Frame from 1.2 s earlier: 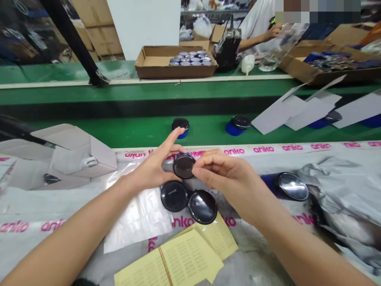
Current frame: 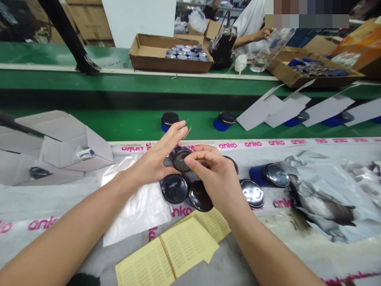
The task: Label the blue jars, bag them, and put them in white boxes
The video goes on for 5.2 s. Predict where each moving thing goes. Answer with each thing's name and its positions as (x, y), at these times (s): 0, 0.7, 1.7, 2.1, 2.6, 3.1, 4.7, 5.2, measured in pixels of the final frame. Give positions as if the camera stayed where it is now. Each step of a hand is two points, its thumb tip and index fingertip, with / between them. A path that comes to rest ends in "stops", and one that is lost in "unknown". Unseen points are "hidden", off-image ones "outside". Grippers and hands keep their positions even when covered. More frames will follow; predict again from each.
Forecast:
blue jar with black lid: (170, 122) (170, 122) (170, 122) (170, 122) (170, 122) (158, 125) (162, 139) (163, 140)
left hand: (185, 170)/(187, 127) (183, 173)/(189, 128) (157, 142)/(143, 100) (157, 141)/(144, 102) (145, 134)/(120, 106) (171, 141)/(133, 100) (176, 153)/(138, 128) (181, 155)/(137, 123)
right hand: (186, 158)/(185, 161) (185, 158)/(190, 159) (172, 126)/(171, 120) (170, 121)/(171, 128) (152, 129)/(149, 96) (168, 137)/(147, 98) (173, 156)/(168, 164) (175, 155)/(170, 162)

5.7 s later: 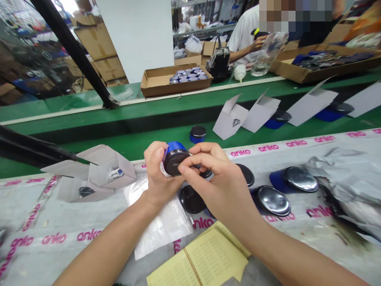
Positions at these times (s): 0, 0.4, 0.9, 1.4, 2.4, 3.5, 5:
blue jar with black lid: (175, 159) (178, 160) (184, 163) (177, 153) (178, 175) stops
left hand: (196, 170)/(158, 149) (194, 169)/(162, 155) (203, 174)/(167, 145) (181, 165)/(165, 126) (155, 137)/(176, 138) (187, 154)/(187, 149) (188, 153)/(187, 155)
right hand: (185, 167)/(182, 172) (182, 166)/(183, 173) (191, 157)/(191, 145) (179, 162)/(181, 150) (179, 136)/(182, 139) (193, 141)/(199, 149) (198, 134)/(205, 142)

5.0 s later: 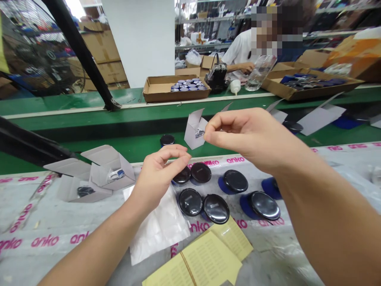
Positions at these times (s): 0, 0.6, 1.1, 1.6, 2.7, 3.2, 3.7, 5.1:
left hand: (191, 157)/(189, 158) (187, 151)/(168, 132) (194, 158)/(170, 133) (194, 159)/(171, 136) (200, 185)/(182, 138) (201, 183)/(185, 136) (207, 177)/(189, 142) (208, 186)/(195, 149)
right hand: (201, 139)/(207, 147) (193, 156)/(190, 152) (191, 156)/(193, 152) (192, 159)/(191, 153) (197, 174)/(199, 187) (201, 172)/(206, 179) (201, 172)/(201, 175) (210, 183)/(204, 184)

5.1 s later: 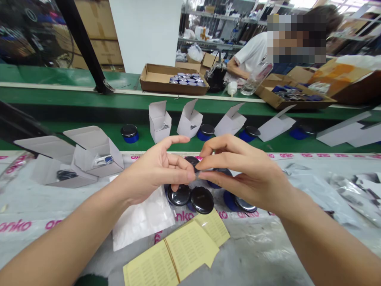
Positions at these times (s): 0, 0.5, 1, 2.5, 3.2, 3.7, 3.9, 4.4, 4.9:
blue jar with black lid: (130, 133) (130, 133) (130, 133) hidden (105, 145) (138, 212) (140, 213) (133, 221) (133, 221)
left hand: (201, 175)/(190, 140) (172, 178)/(128, 95) (181, 163)/(123, 94) unknown
right hand: (202, 173)/(197, 173) (175, 174)/(175, 176) (173, 177)/(162, 181) unknown

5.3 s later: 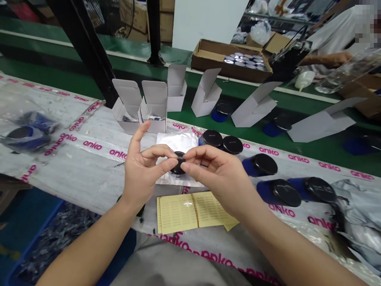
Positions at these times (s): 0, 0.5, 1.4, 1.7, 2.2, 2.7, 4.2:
blue jar with black lid: (177, 163) (177, 163) (182, 165) (184, 173) stops
left hand: (178, 158)/(150, 121) (175, 158)/(142, 123) (189, 179)/(157, 130) (188, 191)/(170, 133) (187, 192)/(173, 133) (187, 191)/(172, 133) (187, 193)/(173, 136)
right hand: (179, 163)/(183, 160) (188, 158)/(187, 153) (205, 171)/(210, 174) (201, 179)/(206, 190) (196, 175)/(200, 187) (198, 175)/(199, 185) (201, 175)/(202, 186)

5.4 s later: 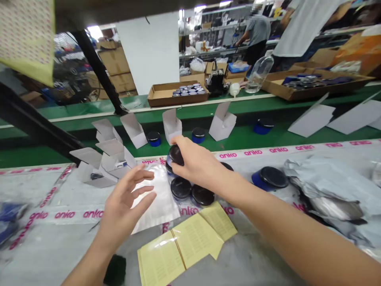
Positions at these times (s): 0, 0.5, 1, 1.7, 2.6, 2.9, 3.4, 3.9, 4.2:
blue jar with black lid: (176, 156) (170, 168) stops
blue jar with black lid: (154, 139) (149, 140) (147, 157) (140, 210) (149, 216) (152, 215) (160, 213) stops
left hand: (154, 192)/(145, 165) (141, 169)/(143, 160) (145, 178)/(103, 160) (137, 248)/(133, 162) (142, 254)/(145, 163) (150, 252)/(142, 162) (169, 243)/(149, 164) (166, 244)/(157, 166) (166, 247)/(164, 172)
right hand: (174, 166)/(168, 147) (145, 141)/(144, 135) (142, 165)/(141, 151) (133, 177)/(134, 168) (145, 177)/(143, 163) (133, 177)/(141, 175) (142, 173)/(143, 173) (153, 176)/(141, 175) (156, 177)/(151, 185)

